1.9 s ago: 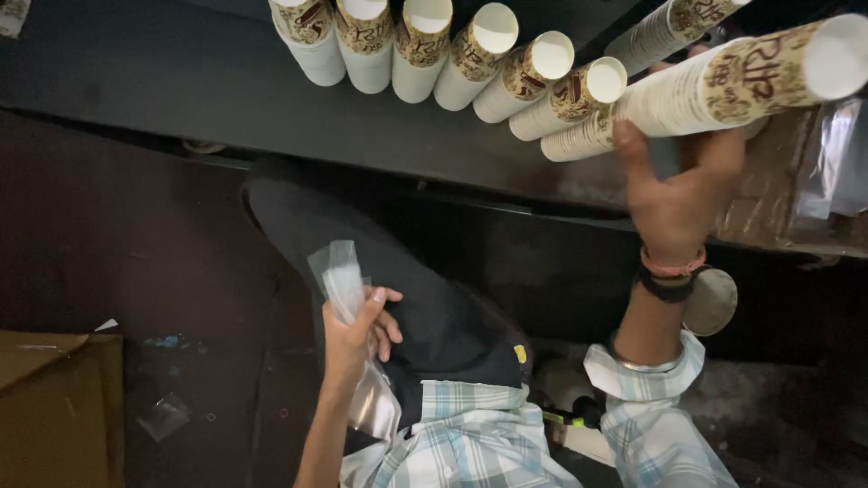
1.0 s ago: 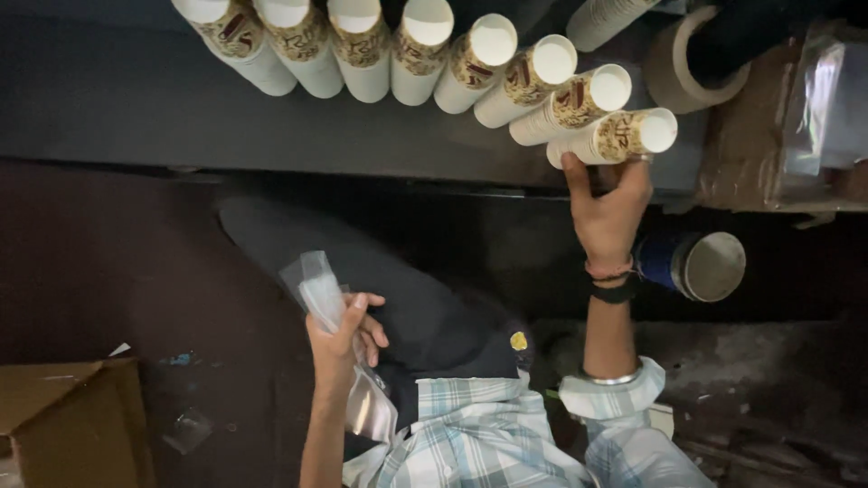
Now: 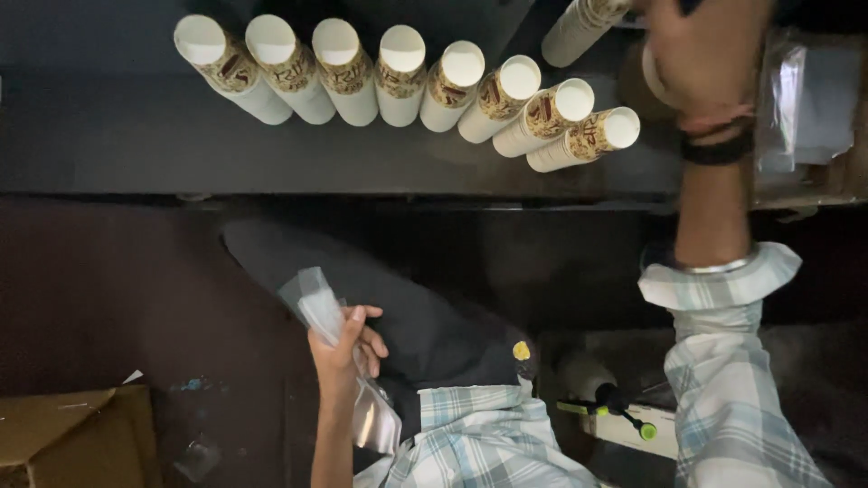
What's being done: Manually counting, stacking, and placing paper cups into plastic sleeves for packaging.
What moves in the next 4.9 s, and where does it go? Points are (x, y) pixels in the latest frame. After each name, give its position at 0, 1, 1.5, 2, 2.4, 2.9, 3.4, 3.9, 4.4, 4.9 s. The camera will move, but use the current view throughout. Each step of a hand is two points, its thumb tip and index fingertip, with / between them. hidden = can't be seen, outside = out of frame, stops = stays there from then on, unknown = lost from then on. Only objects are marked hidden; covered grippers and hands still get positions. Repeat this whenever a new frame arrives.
bundle of clear plastic sleeves: (342, 350) (348, 354) (381, 320) (312, 334) (324, 329) (326, 332) (330, 328) (442, 314) (539, 228) (431, 236)
stack of printed paper cups: (583, 141) (590, 134) (586, 136) (586, 136) (586, 136) (586, 136) (586, 136) (586, 136) (571, 146) (471, 284)
clear plastic sleeve: hidden hidden hidden hidden (363, 320) (259, 376) (262, 340) (525, 358) (668, 56) (475, 312)
left hand: (358, 310)/(374, 315) (364, 312)/(380, 315) (392, 326)/(368, 269) (352, 316)/(354, 310) (352, 311)/(360, 317) (360, 312)/(353, 290) (364, 303)/(364, 304) (485, 299)/(487, 303) (543, 169)/(544, 166) (463, 218)/(470, 221)
right hand: (688, 4)/(696, 13) (540, 163)/(583, 134) (397, 318)/(391, 313) (344, 313)/(345, 301) (344, 305)/(348, 300) (348, 286)/(336, 278) (389, 294)/(396, 308) (537, 290)/(528, 287) (588, 127)/(590, 102) (495, 225)/(490, 222)

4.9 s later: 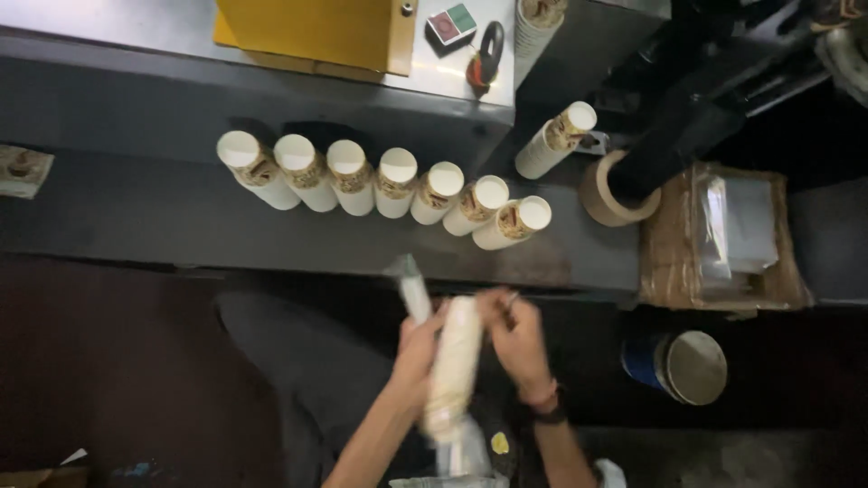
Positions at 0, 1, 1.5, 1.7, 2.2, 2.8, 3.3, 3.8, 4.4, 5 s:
bundle of clear plastic sleeves: (420, 319) outside (278, 407) (329, 379) (314, 403) (316, 397) (323, 387) (439, 337) (455, 318) (290, 422)
stack of printed paper cups: (454, 366) (235, 480) hidden hidden hidden hidden hidden hidden hidden hidden
stack of printed paper cups: (511, 224) (511, 224) (511, 224) (511, 224) (511, 224) (511, 224) (511, 224) (511, 224) (510, 263) (335, 486)
clear plastic sleeve: (457, 393) (235, 480) hidden hidden hidden hidden hidden hidden hidden hidden
clear plastic sleeve: hidden hidden hidden hidden (356, 386) (233, 387) (365, 418) (525, 351) (517, 263) (340, 477)
left hand: (449, 304)/(456, 306) (346, 445)/(340, 435) (286, 399)/(266, 376) (343, 392)/(318, 351) (345, 389)/(352, 399) (348, 369)/(352, 362) (362, 368)/(367, 373) (478, 330)/(479, 337) (470, 279)/(473, 282) (333, 415)/(338, 402)
right hand: (477, 313)/(473, 310) (299, 445)/(291, 410) (282, 435)/(280, 410) (332, 389)/(342, 385) (353, 370)/(358, 376) (362, 363)/(338, 353) (386, 375)/(392, 385) (535, 301)/(535, 299) (497, 257)/(500, 237) (345, 436)/(351, 459)

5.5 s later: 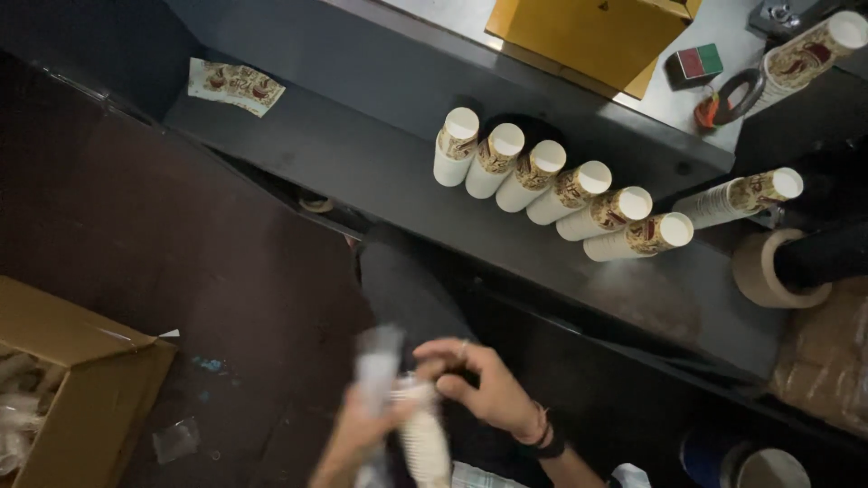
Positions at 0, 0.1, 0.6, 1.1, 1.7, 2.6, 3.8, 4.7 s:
bundle of clear plastic sleeves: (376, 393) (229, 407) (392, 369) (401, 366) (418, 373) (410, 375) (572, 312) (399, 383)
stack of printed paper cups: (423, 436) (318, 417) hidden hidden hidden hidden hidden hidden
stack of printed paper cups: (637, 239) (637, 239) (637, 239) (637, 239) (637, 239) (637, 239) (638, 265) (438, 438)
clear plastic sleeve: (423, 436) (318, 417) hidden hidden hidden hidden hidden hidden
clear plastic sleeve: hidden hidden hidden hidden (452, 379) (423, 331) (667, 236) (440, 431)
left hand: (399, 400)/(399, 378) (359, 400)/(352, 375) (393, 353)/(374, 326) (431, 363)/(434, 359) (437, 362)/(444, 363) (436, 362)/(439, 364) (604, 272)/(604, 271) (439, 407)/(439, 387)
right hand: (433, 387)/(419, 358) (447, 362)/(435, 333) (411, 378)/(407, 356) (450, 357)/(454, 371) (459, 359)/(456, 364) (481, 340)/(469, 355) (645, 257)/(650, 240) (474, 338)/(454, 350)

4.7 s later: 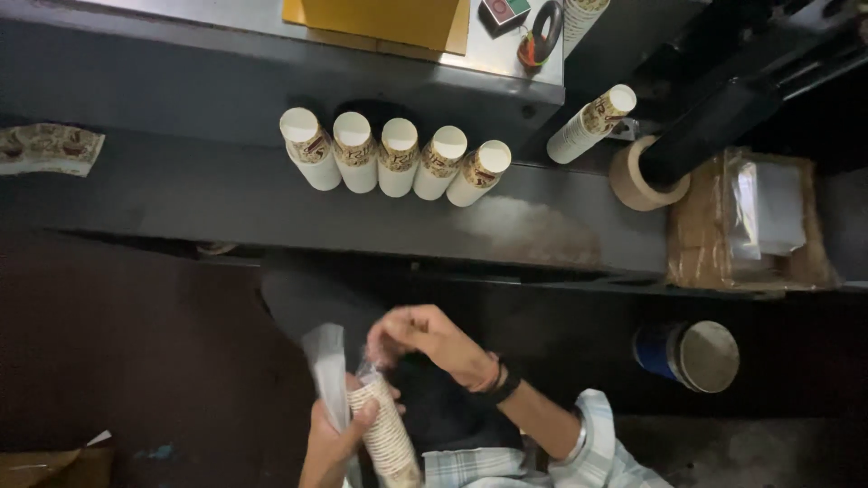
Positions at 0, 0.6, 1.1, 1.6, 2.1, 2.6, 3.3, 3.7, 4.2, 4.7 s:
bundle of clear plastic sleeves: (334, 396) (287, 411) (250, 423) (366, 397) (375, 406) stops
stack of printed paper cups: (591, 125) (591, 125) (609, 109) outside (684, 80) (658, 123) (681, 137) (674, 195) (587, 189) (656, 181)
stack of printed paper cups: (586, 16) (586, 16) (586, 16) (576, 14) (511, 193) (492, 202) (502, 196) stops
stack of printed paper cups: hidden hidden hidden hidden (591, 146) (562, 168) (575, 168) (565, 205) (529, 219) (535, 214)
right hand: (384, 330)/(370, 347) (353, 391)/(338, 322) (568, 129)/(625, 97) outside (536, 191)/(572, 146) (506, 204)/(535, 158) (533, 188)/(578, 142) (569, 215)/(622, 174) (535, 218)/(571, 177) (586, 204)/(649, 160)

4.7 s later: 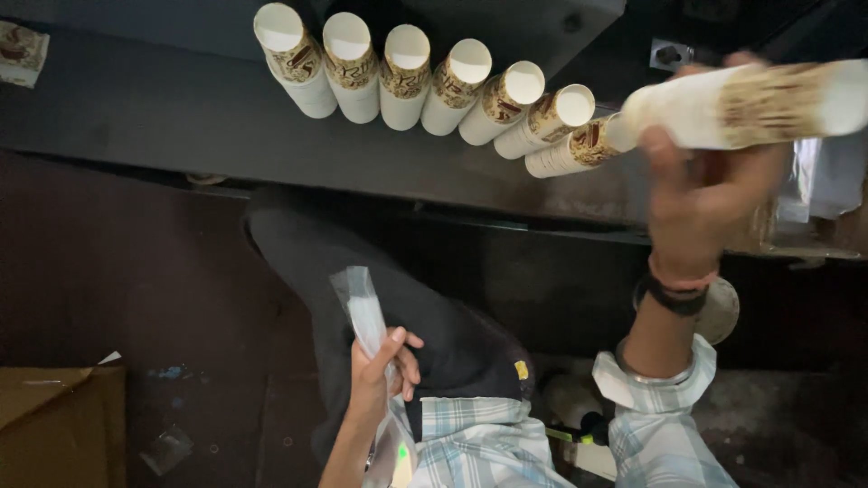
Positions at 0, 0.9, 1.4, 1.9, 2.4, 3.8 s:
bundle of clear plastic sleeves: (377, 358) (396, 340) (399, 344) (401, 327) (382, 337) (398, 340)
stack of printed paper cups: (743, 107) (634, 65) stops
clear plastic sleeve: hidden hidden hidden (429, 256) (502, 337) (341, 275)
left hand: (396, 329)/(414, 345) (402, 312)/(408, 310) (416, 332)/(414, 320) (423, 315)/(436, 312) (428, 327)/(414, 296) (418, 307)/(423, 325)
right hand: (646, 135)/(740, 76) (513, 254)/(529, 219) (423, 280)/(418, 271) (425, 276)/(421, 249) (525, 298)/(522, 302) (445, 324)/(453, 337)

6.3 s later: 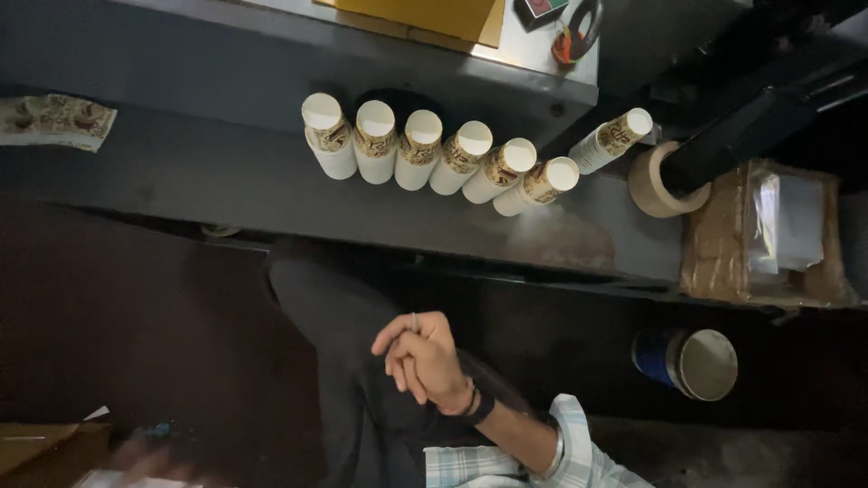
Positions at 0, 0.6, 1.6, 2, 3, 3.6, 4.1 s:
bundle of clear plastic sleeves: hidden (372, 386) (343, 395) (351, 396) (469, 283) (455, 317) (348, 394)
stack of printed paper cups: (536, 187) (536, 187) (536, 187) (536, 187) (536, 187) (510, 266) (400, 459)
clear plastic sleeve: hidden (399, 380) (295, 440) (307, 318) (552, 257) (514, 245) (401, 447)
right hand: (397, 342)/(378, 353) (381, 364)/(384, 349) (380, 354)/(357, 351) (408, 337)/(401, 346) (552, 224)/(551, 218) (499, 257)/(506, 239) (405, 433)/(400, 449)

